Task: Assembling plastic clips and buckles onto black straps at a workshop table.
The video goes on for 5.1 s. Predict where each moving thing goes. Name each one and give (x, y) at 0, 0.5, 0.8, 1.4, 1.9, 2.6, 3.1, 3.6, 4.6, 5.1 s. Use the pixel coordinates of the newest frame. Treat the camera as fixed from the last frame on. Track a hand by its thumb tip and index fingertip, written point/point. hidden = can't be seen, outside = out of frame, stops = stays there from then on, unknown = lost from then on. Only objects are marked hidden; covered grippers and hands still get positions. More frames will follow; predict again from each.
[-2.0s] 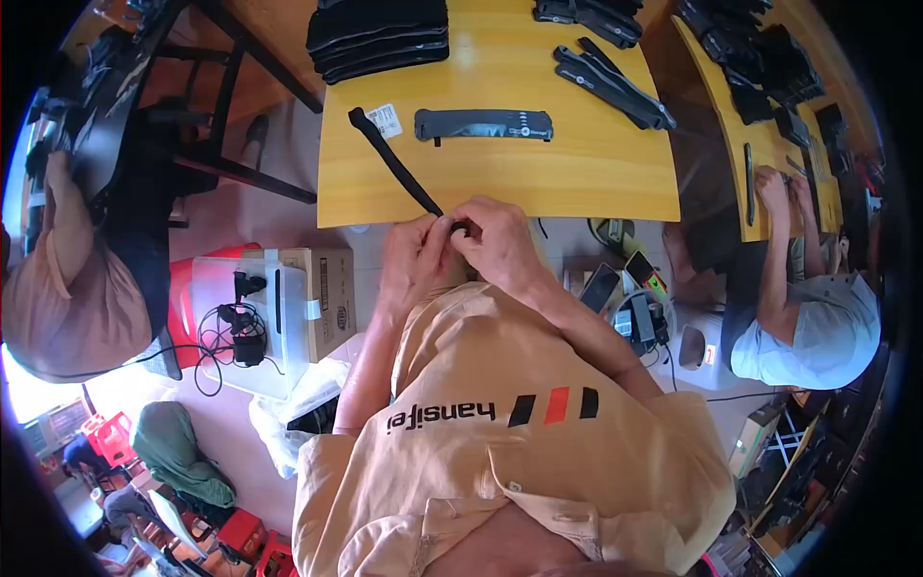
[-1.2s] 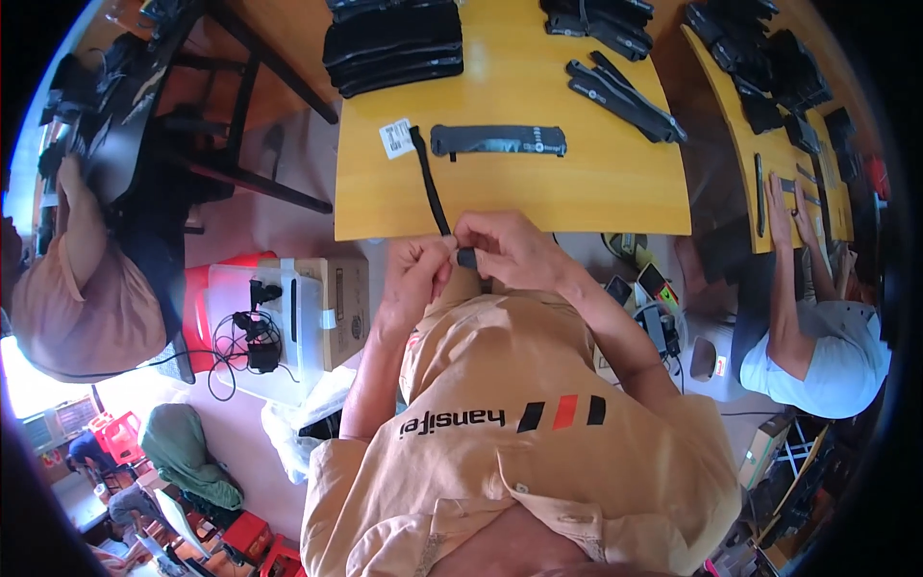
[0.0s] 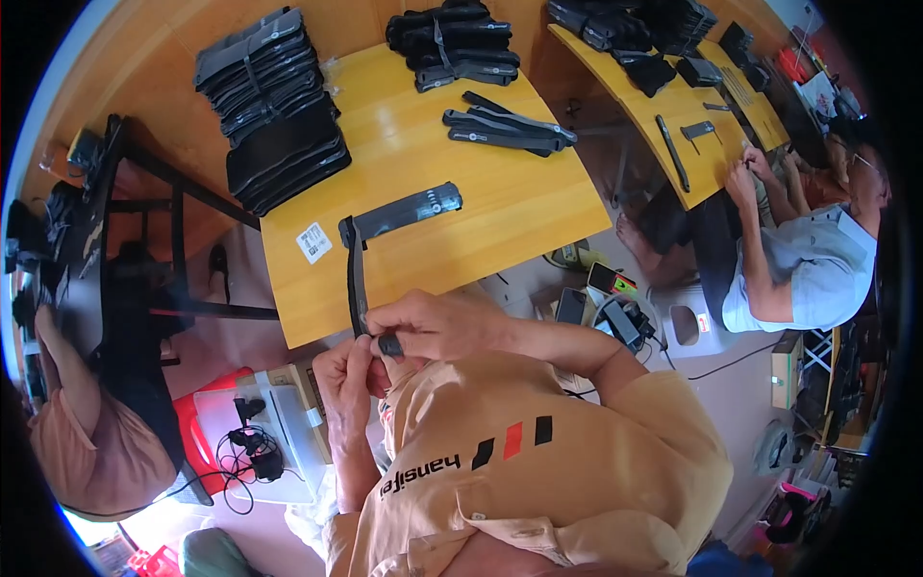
bunch of black straps: (356, 286) (340, 338) (277, 351) (314, 287) (304, 282) stops
black strap with white logo: hidden (455, 230) (588, 202) (481, 208) (428, 319) (402, 250) (403, 227) stops
left hand: (362, 334)/(382, 367) (267, 393)/(274, 424) (242, 399)/(255, 428) (325, 319)/(355, 333) (441, 307)/(440, 289) (360, 269)/(361, 271) (351, 249)/(350, 249) stops
right hand: (388, 337)/(396, 349) (549, 183)/(522, 183) (625, 164)/(625, 188) (571, 227)/(542, 215) (472, 300)/(431, 302) (478, 228)/(470, 225) (480, 215)/(468, 204) stops

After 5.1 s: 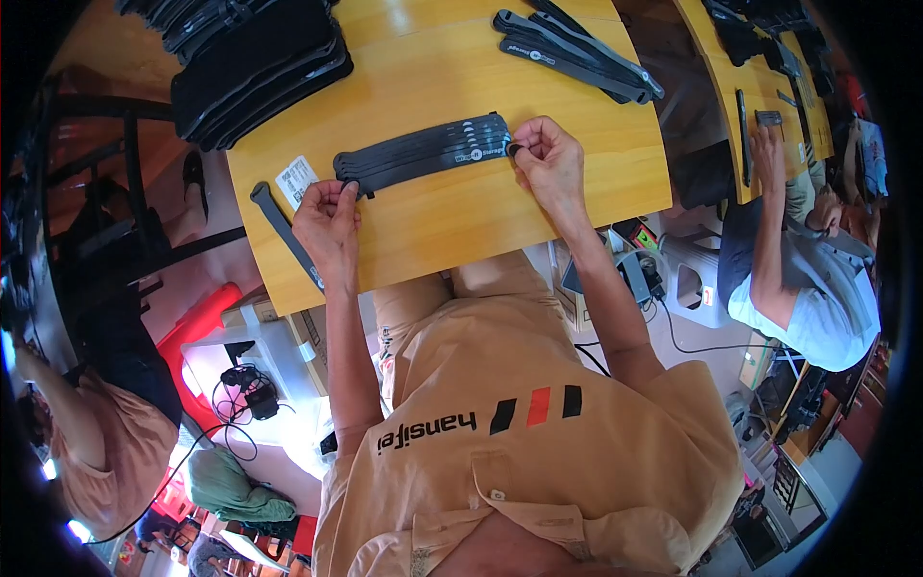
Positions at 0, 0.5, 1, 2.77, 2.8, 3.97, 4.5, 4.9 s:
bunch of black straps: (287, 235) (287, 235) (299, 226) (322, 223) (323, 223) (308, 264) (299, 274) (314, 291)
left hand: (352, 183)/(347, 190) (350, 183)/(340, 184) (335, 272)/(308, 272) (392, 277)/(388, 262) (393, 276)/(389, 265) (366, 299)/(388, 310) (371, 310)/(388, 330) (351, 330)/(372, 360)
right hand: (518, 150)/(515, 139) (517, 143)/(514, 135) (458, 213)/(444, 206) (426, 280)/(414, 274) (424, 282)/(414, 275) (395, 302)/(385, 297) (394, 309)/(385, 301) (401, 321)/(384, 318)

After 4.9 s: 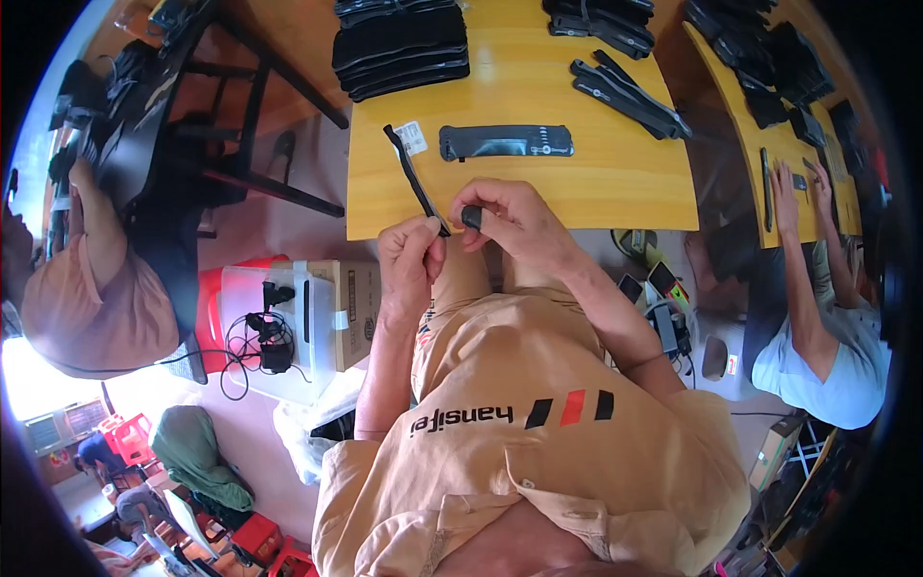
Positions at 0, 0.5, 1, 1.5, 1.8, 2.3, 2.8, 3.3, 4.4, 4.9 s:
bunch of black straps: (414, 179) (425, 187) (449, 198) (446, 197) (438, 246) (339, 203) (389, 181) stops
black strap with white logo: hidden hidden hidden hidden (499, 211) (650, 193) (599, 150) (532, 221) (509, 155) (508, 154)
left hand: (430, 220)/(435, 257) (436, 247)/(432, 285) (446, 248)/(449, 288) (440, 243)/(447, 288) (371, 269)/(366, 305) (308, 248)/(320, 281) (396, 235)/(412, 255) (530, 243)/(533, 234) (446, 163)/(441, 166) (447, 162)/(439, 165)
right hand: (473, 224)/(460, 219) (470, 259)/(464, 263) (469, 248)/(468, 270) (465, 240)/(465, 263) (572, 178)/(549, 194) (700, 171)/(691, 187) (682, 202)/(669, 180) (589, 219)/(561, 196) (579, 169)/(577, 158) (579, 168)/(578, 158)

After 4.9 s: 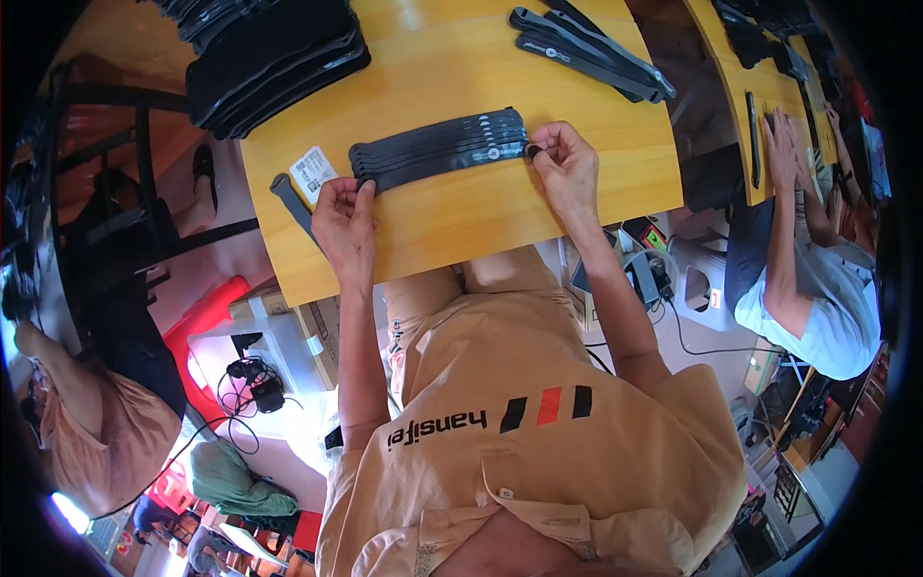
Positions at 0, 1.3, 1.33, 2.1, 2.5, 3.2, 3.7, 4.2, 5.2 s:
bunch of black straps: (301, 218) (301, 218) (301, 218) (320, 233) (340, 246) (333, 274) (326, 270) (321, 252) (337, 261)
left hand: (369, 183)/(361, 187) (370, 180)/(356, 185) (369, 180)/(354, 185) (340, 259)/(317, 256) (366, 272)/(360, 266) (394, 302)/(394, 290) (406, 302)/(396, 293) (402, 296)/(404, 295) (399, 302)/(409, 295)
right hand: (535, 151)/(533, 139) (533, 149)/(533, 141) (533, 149)/(533, 141) (527, 186)/(518, 173) (422, 322)/(394, 314) (445, 312)/(416, 309) (443, 319)/(420, 317) (429, 313)/(421, 305) (422, 305)/(411, 297)

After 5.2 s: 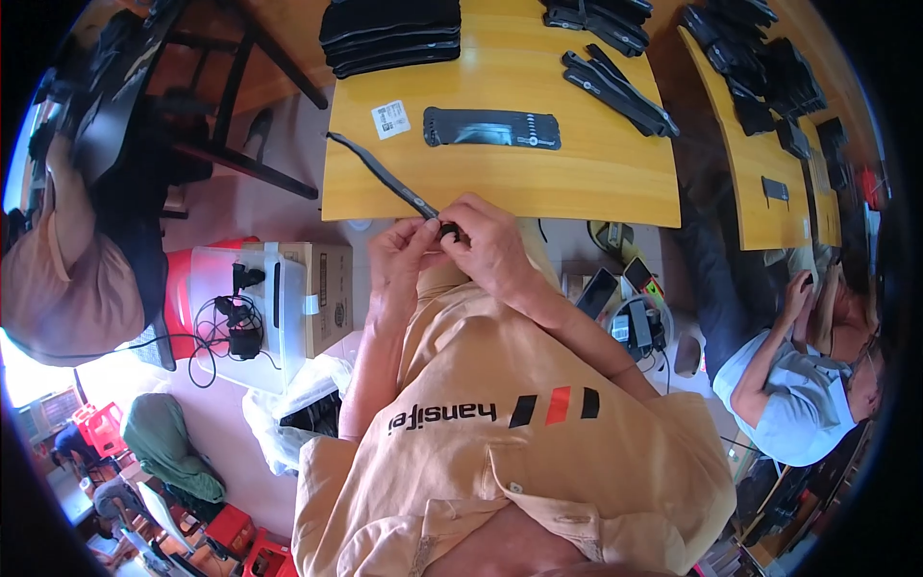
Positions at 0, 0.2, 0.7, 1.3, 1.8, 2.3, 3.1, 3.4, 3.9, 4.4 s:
bunch of black straps: (389, 180) (396, 179) (397, 188) (398, 188) (396, 197) (395, 188) (398, 182) (411, 180) (431, 185) (429, 189)
left hand: (433, 223)/(442, 223) (437, 228)/(447, 229) (433, 233)/(444, 235) (432, 234)/(444, 237) (430, 233)/(436, 248) (435, 220)/(440, 236) (420, 218)/(421, 241) (418, 236)/(414, 259) (427, 235)/(429, 261) (431, 222)/(438, 252)
right hand: (451, 231)/(445, 217) (455, 227)/(447, 214) (454, 234)/(445, 220) (456, 239)/(446, 224) (446, 253)/(440, 232) (453, 230)/(447, 216) (441, 229)/(435, 224) (444, 252)/(437, 255) (464, 237)/(467, 261) (451, 233)/(455, 251)

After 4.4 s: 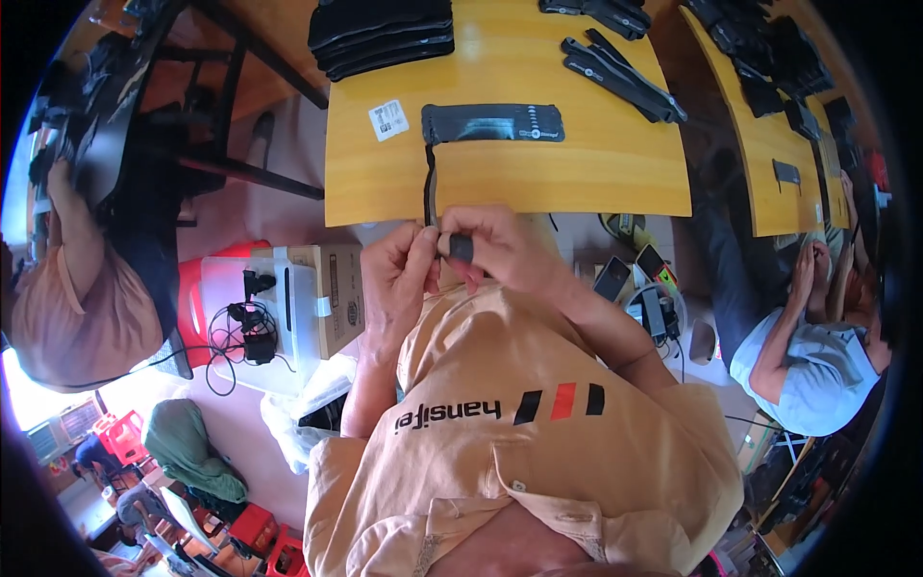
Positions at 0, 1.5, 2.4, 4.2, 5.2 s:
bunch of black straps: (430, 190) (363, 162) stops
black strap with white logo: hidden (627, 231) (503, 178) (498, 146) (493, 147)
left hand: (432, 229)/(440, 258) (363, 219)/(379, 231) (454, 217)/(465, 206) (428, 144)/(424, 147) (425, 145)/(420, 149)
right hand: (451, 240)/(457, 258) (692, 227)/(666, 211) (584, 174)/(573, 162) (567, 150)/(568, 141) (563, 151)/(564, 142)

